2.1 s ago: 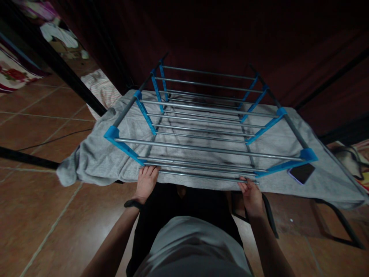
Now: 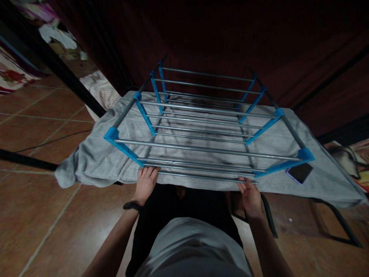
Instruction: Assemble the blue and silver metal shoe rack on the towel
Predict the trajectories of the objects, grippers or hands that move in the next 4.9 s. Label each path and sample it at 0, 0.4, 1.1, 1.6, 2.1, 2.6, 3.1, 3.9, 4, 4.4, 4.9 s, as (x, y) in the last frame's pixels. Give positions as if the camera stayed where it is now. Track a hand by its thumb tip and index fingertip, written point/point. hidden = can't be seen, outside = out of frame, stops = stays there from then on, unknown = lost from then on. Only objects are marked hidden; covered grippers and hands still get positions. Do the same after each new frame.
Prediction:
left hand: (156, 175)/(160, 170) (157, 175)/(160, 170) (157, 176)/(161, 171) (161, 177)/(164, 173) (166, 178)/(169, 174) (169, 180)/(173, 176) (169, 179)/(172, 175) (163, 177)/(166, 174) (163, 177)/(164, 173) (160, 176)/(162, 173) (159, 176)/(160, 173)

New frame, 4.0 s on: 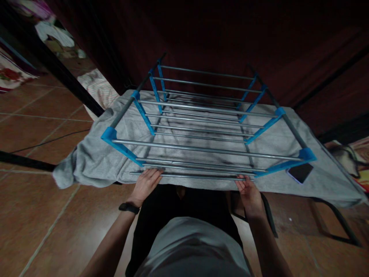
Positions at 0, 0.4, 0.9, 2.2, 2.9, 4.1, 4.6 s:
left hand: (162, 177)/(164, 173) (160, 176)/(161, 173) (158, 176)/(159, 173) (172, 177)/(175, 175) (178, 178)/(182, 173) (175, 178)/(178, 173) (175, 178)/(177, 174)
right hand: (246, 178)/(246, 178) (248, 178)/(247, 178) (250, 177)/(248, 177) (244, 178)/(246, 180) (238, 179)/(240, 180) stops

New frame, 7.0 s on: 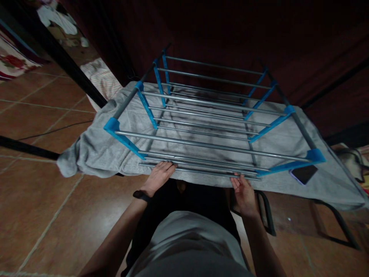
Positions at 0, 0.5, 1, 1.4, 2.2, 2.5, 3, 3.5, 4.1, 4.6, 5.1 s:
left hand: (173, 171)/(178, 168) (173, 170)/(179, 168) (173, 170)/(178, 167) (173, 170)/(177, 166) (169, 170)/(171, 166) (163, 169)/(165, 165) (151, 168)/(153, 164) (147, 168)/(150, 164) (149, 169)/(152, 166) (160, 169)/(163, 166) (170, 169)/(173, 166)
right hand: (241, 176)/(242, 178) (239, 178)/(242, 178) (240, 176)/(243, 180) (240, 176)/(243, 180) (242, 177)/(242, 177) (244, 177)/(245, 177) (248, 177)/(248, 176) (249, 177)/(249, 177) (245, 177)/(246, 177) (241, 176)/(242, 176) (240, 176)/(241, 177)

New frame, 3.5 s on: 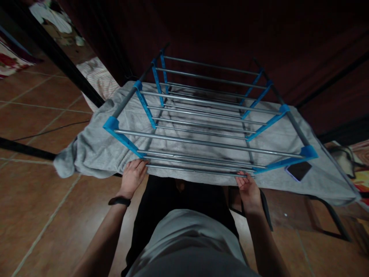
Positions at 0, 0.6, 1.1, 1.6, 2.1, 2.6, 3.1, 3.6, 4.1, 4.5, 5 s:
silver metal rod: (195, 171) (194, 172) (193, 170) (193, 169) (192, 168) (188, 169) stops
left hand: (146, 168)/(149, 163) (148, 169)/(151, 165) (160, 168)/(162, 165) (169, 168)/(172, 165) (176, 170)/(178, 166) (181, 170)/(182, 167) stops
right hand: (246, 175)/(247, 174) (243, 174)/(244, 174) (239, 174)/(240, 174) (238, 174)/(239, 175) (237, 175)/(238, 174) (233, 175)/(234, 175) stops

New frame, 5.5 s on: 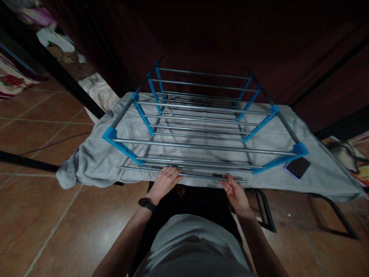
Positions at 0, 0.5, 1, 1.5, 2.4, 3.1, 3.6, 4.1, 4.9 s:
silver metal rod: (183, 175) (188, 176) (199, 177) (214, 176) (254, 179) (223, 165) (206, 181) (205, 180) (200, 173)
left hand: (182, 178)/(181, 174) (177, 179)/(177, 176) (180, 179)/(180, 177) (184, 179)/(185, 175) (189, 186)/(191, 180) (185, 181)/(188, 178) (189, 192)/(194, 188) (182, 182)/(189, 176) (176, 177)/(182, 172)
right hand: (230, 178)/(230, 178) (234, 181)/(237, 177) (229, 180)/(229, 177) (228, 178)/(224, 174) (313, 182)/(301, 170) (221, 175)/(218, 166) (196, 180)/(191, 175) (197, 181)/(191, 177) (210, 177)/(206, 174)

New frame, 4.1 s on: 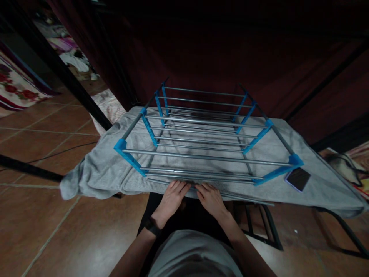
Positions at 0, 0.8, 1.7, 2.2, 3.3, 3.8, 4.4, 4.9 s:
silver metal rod: (208, 191) (202, 184) (203, 183) (202, 184) (203, 187) stops
left hand: (184, 193)/(192, 186) (179, 187)/(185, 182) (177, 186)/(182, 181) (176, 186)/(181, 182) (160, 187)/(164, 183) (154, 185)/(157, 181) (157, 184)/(158, 182) (158, 185)/(157, 182)
right hand: (199, 191)/(194, 188) (212, 188)/(208, 185) (248, 189)/(246, 183) (260, 190)/(262, 186) (262, 187)/(262, 188) (261, 186)/(261, 186) (266, 191)/(264, 188) (264, 190)/(264, 189)

